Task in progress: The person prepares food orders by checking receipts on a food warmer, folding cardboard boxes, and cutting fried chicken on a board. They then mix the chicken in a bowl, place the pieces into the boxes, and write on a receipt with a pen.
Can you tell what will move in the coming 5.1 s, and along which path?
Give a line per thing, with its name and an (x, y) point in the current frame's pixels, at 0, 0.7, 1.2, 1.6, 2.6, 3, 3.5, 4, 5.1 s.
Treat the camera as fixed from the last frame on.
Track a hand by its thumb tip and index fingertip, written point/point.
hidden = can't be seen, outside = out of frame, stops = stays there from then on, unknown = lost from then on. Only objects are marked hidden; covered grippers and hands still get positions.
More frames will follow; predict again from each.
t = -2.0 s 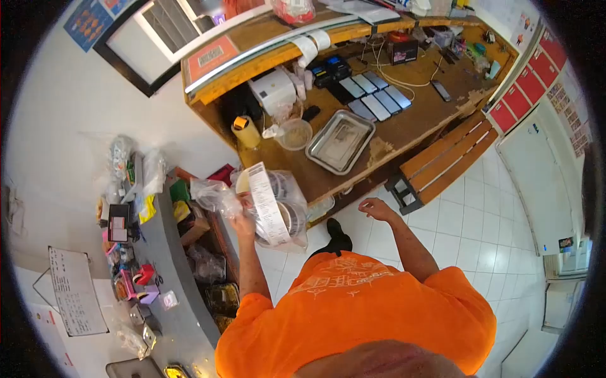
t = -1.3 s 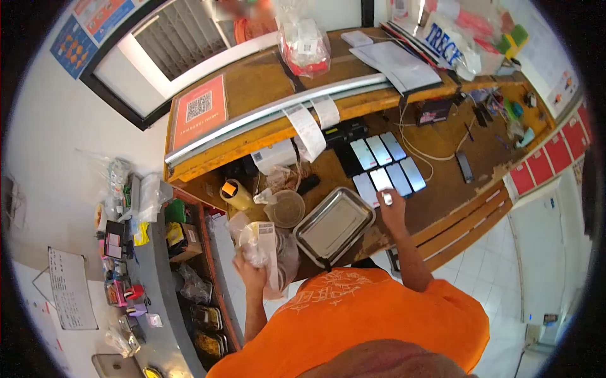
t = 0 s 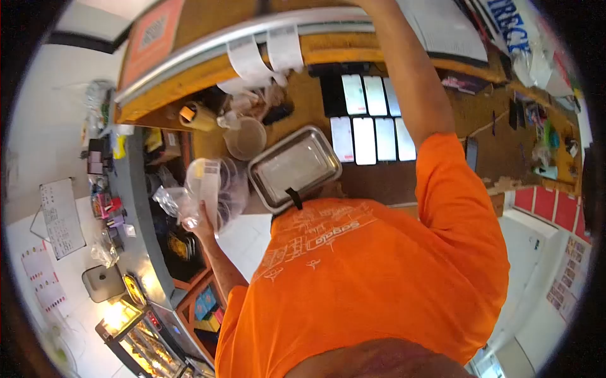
left hand: (199, 205)/(186, 203) (262, 202)/(260, 201) (271, 213)/(270, 211) (270, 242)/(270, 236) (228, 310)/(231, 309) (261, 330)/(265, 326) (213, 354)/(215, 353) (216, 373)/(217, 371) outside
right hand: outside (357, 171)/(357, 159) (338, 174)/(343, 164) (331, 162)/(337, 159) (156, 297)/(153, 292) (155, 358)/(153, 358) outside outside outside

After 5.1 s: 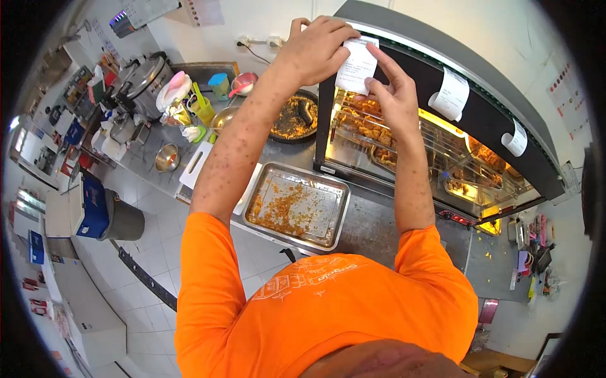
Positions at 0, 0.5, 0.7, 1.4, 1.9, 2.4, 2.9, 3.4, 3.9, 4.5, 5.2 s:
steel tray with orange crumbs: (296, 205) (296, 205) (297, 207) (269, 216) (166, 202) (103, 181) (81, 155) (64, 150) (57, 185) (54, 197) (54, 156)
white paper receipt: (357, 64) (372, 59) (369, 58) (369, 58) hidden hidden hidden hidden hidden hidden hidden
left hand: (339, 48)/(355, 33) (347, 63)/(347, 35) (299, 111)/(295, 88) (198, 315)/(200, 314) (148, 242)/(152, 240) (148, 286)/(151, 287) (58, 243)/(60, 249) (56, 238)/(61, 235) (64, 240)/(68, 239) (85, 286)/(88, 288) (54, 221)/(55, 222)
right hand: (369, 80)/(370, 46) (350, 189)/(356, 183) (337, 232)/(343, 229) (315, 240)/(315, 243) (191, 222)/(192, 220) (115, 175)/(116, 177) (87, 155)/(89, 155) (69, 153)/(71, 152) (59, 191)/(62, 188) (53, 200)/(54, 200) (52, 161)/(53, 162)

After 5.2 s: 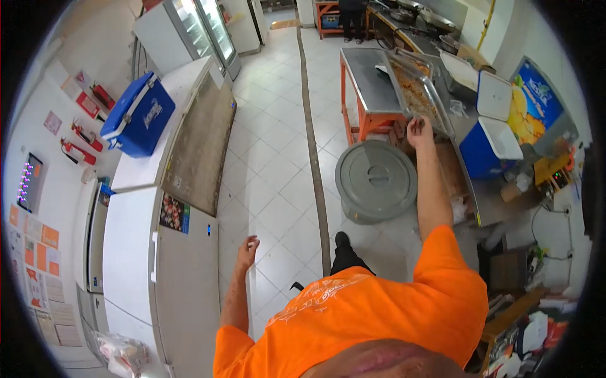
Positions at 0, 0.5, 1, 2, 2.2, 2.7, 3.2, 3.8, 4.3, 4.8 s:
steel tray with orange crumbs: (417, 90) (414, 66) hidden hidden hidden hidden hidden hidden hidden hidden
white cardboard food box with green and orange flaps: hidden hidden hidden (496, 367) (496, 367) (496, 367) (496, 367) (493, 344) hidden hidden
left hand: (258, 241)/(255, 237) (279, 293)/(275, 298) (321, 334)/(323, 336) outside outside outside unknown
right hand: (422, 115)/(419, 120) (406, 74)/(402, 75) (306, 226)/(305, 231) outside outside outside unknown

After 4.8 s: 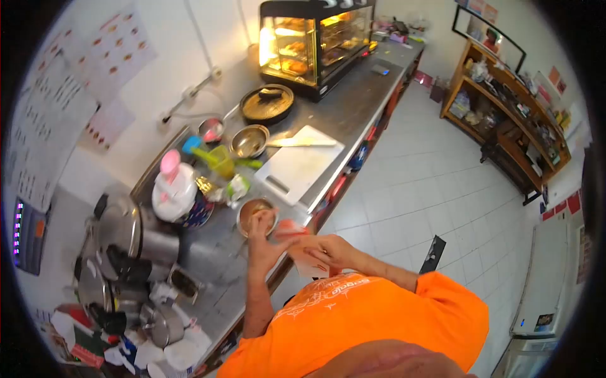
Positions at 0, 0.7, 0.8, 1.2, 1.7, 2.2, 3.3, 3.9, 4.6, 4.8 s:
white cardboard food box with green and orange flaps: (301, 248) (387, 112) (389, 100) (370, 91) (350, 96) (344, 97) stops
white cardboard food box with green and orange flaps: hidden hidden hidden hidden hidden hidden (372, 84) (368, 72) stops
left hand: (296, 241)/(285, 221) (382, 101)/(385, 106) (377, 90)/(381, 96) (357, 89)/(353, 89) (344, 99)/(339, 98) (332, 16)/(326, 11) (325, 6)/(318, 5) stops
right hand: (308, 260)/(307, 253) (392, 103)/(396, 93) (394, 90)/(397, 85) (370, 81)/(370, 78) (357, 67)/(355, 65) (353, 72)/(351, 69) (369, 71)/(371, 70) (367, 88)/(365, 84) stops

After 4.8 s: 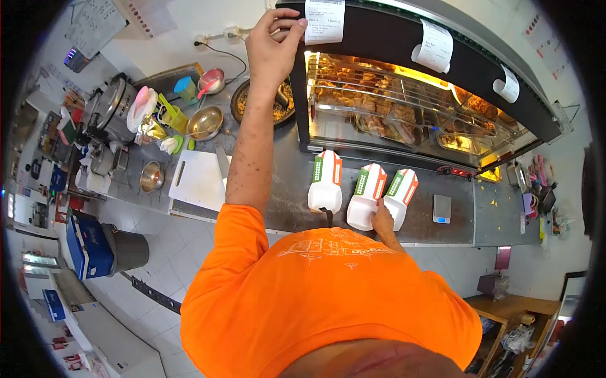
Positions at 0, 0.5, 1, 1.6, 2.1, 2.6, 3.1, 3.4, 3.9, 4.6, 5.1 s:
white cardboard food box with green and orange flaps: (326, 181) (326, 181) (324, 181) (228, 208) (155, 216) (75, 225) (72, 190) (85, 178) (61, 179) (216, 223) (306, 183)
white cardboard food box with green and orange flaps: (366, 197) (374, 191) (374, 186) stops
left hand: (305, 23)/(297, 16) (302, 23)/(294, 17) (298, 84)/(292, 73) (218, 230)/(212, 209) (150, 226)/(149, 219) (82, 233)/(83, 233) (74, 197)/(74, 195) (85, 186)/(85, 186) (63, 182)/(68, 180) (125, 185)/(136, 186) (172, 175)/(177, 170)
right hand: (373, 214)/(379, 204) (379, 208)/(384, 199) (328, 215)/(328, 208) (265, 219)/(274, 199) (153, 219)/(150, 213) (96, 213)/(87, 206) (98, 208)/(100, 205) (94, 203)/(96, 198) (74, 180)/(71, 174) (221, 250)/(224, 249) (316, 207)/(319, 209)

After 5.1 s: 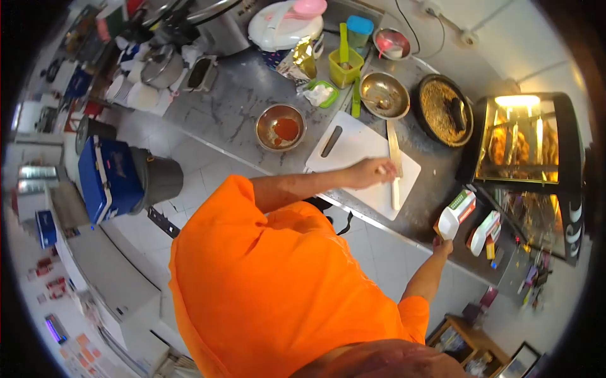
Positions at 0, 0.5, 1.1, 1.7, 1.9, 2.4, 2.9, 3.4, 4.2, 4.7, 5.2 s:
stack of white divided bowl inserts: (142, 96) (142, 96) (142, 96) (145, 100) (132, 86) (100, 88) (101, 67) stops
stack of paper bowls with blue print: (119, 89) (119, 89) (119, 89) (119, 89) (119, 89) (113, 102) (114, 77) stops
white wrapping paper sheets: (169, 103) (169, 103) (169, 103) (169, 103) (169, 103) (169, 103) (169, 103) (169, 103) (165, 101) (146, 100) (152, 100)
left hand: (388, 179)/(392, 172) (282, 207)/(283, 202) (154, 194)/(158, 190) (130, 125)/(139, 123) (132, 111)/(128, 114) (123, 103)/(116, 98) (121, 83)/(111, 83) (132, 100)/(131, 96) (152, 94)/(150, 96) (135, 92)/(135, 94) (131, 93)/(132, 93)
right hand: (447, 233)/(445, 233) (408, 183)/(408, 182) (149, 130)/(162, 127) (147, 96)/(152, 98) (139, 79)/(142, 81) (104, 78)/(111, 78) (105, 60)/(112, 62) (139, 60)/(145, 51) (179, 62)/(182, 65) (184, 59)/(185, 61) (164, 101)/(166, 95)

